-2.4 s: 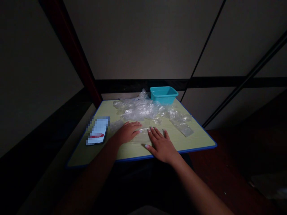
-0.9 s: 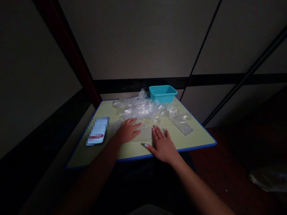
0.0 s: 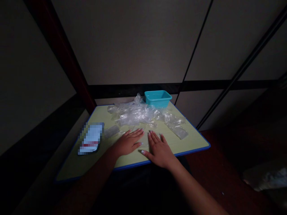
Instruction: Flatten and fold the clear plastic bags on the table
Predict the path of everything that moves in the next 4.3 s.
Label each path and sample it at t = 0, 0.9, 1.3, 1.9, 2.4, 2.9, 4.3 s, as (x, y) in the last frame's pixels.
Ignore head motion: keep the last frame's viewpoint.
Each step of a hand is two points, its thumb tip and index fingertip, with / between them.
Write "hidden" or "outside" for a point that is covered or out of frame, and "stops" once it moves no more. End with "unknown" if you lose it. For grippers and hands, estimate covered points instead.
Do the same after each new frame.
left hand: (141, 143)/(145, 134) (143, 145)/(145, 133) (143, 146)/(145, 133) (144, 149)/(144, 135) (163, 170)/(156, 144) (148, 165)/(144, 143) (158, 150)/(153, 136)
right hand: (141, 151)/(148, 134) (140, 163)/(142, 144) (157, 155)/(158, 140) (160, 157)/(161, 141) (156, 143)/(152, 132) (154, 146)/(151, 134) (151, 165)/(152, 139)

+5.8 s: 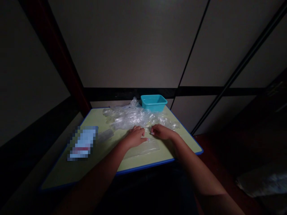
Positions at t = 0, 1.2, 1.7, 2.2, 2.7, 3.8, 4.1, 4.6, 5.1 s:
left hand: (147, 139)/(144, 137) (150, 139)/(149, 139) (150, 140)/(148, 139) (148, 138)/(147, 139) (148, 137)/(146, 139) (155, 156)/(159, 141) (159, 156)/(157, 139) (161, 161)/(160, 143) (170, 163)/(161, 144)

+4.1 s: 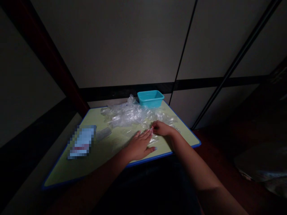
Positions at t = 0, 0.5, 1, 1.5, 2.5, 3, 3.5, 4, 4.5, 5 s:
left hand: (156, 150)/(154, 134) (158, 155)/(157, 138) (167, 157)/(158, 139) (158, 148)/(148, 135) (148, 153)/(143, 140) (149, 155)/(144, 139) (157, 160)/(155, 141) (155, 151)/(151, 138) (135, 140)/(135, 131) (148, 157)/(148, 142)
right hand: (153, 131)/(152, 132) (153, 131)/(152, 132) (153, 131)/(152, 133) (152, 131)/(152, 133) (151, 131)/(152, 132) (153, 144)/(149, 132) (153, 158)/(149, 142) (153, 166)/(153, 143) stops

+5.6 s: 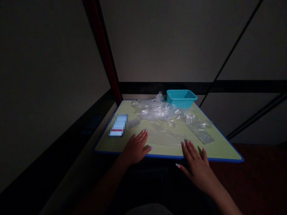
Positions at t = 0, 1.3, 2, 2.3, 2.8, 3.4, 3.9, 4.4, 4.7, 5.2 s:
left hand: (150, 147)/(149, 134) (140, 154)/(141, 140) (144, 156)/(146, 141) (145, 156)/(146, 144) (143, 155)/(145, 145) (141, 152)/(145, 145) (141, 151)/(144, 145) (141, 152)/(144, 146) (141, 153)/(144, 145) (156, 162)/(159, 146)
right hand: (178, 162)/(183, 143) (180, 165)/(177, 146) (171, 159)/(166, 142) (151, 154)/(149, 139) (150, 154)/(149, 139) (151, 154)/(149, 141) (153, 156)/(148, 143) (153, 158)/(148, 144) (157, 154)/(155, 137) (164, 149)/(168, 135)

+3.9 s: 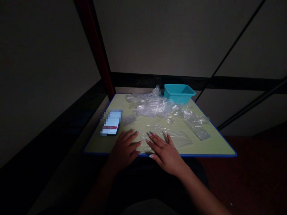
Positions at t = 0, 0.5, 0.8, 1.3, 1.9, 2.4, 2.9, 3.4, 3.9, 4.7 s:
left hand: (138, 150)/(142, 144) (138, 151)/(142, 144) (138, 152)/(141, 144) (154, 161)/(157, 144) (158, 134)/(157, 121) (157, 137)/(159, 126) unknown
right hand: (151, 155)/(146, 141) (151, 158)/(146, 142) (155, 152)/(154, 135) (162, 147)/(166, 132) (175, 153)/(175, 138) (176, 149)/(178, 136) (176, 151)/(180, 137) (177, 152)/(181, 136) (179, 158)/(174, 141) (183, 156)/(183, 143)

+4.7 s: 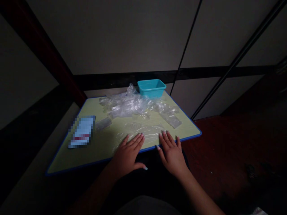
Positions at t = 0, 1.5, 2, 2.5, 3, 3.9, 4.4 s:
left hand: (146, 166)/(146, 139) (150, 156)/(147, 139) stops
right hand: (160, 147)/(159, 135) (149, 126)/(147, 122) (141, 123)/(142, 124) (138, 128)/(138, 122) (142, 127)/(142, 128) (143, 128)/(142, 129) (141, 130)/(143, 132)

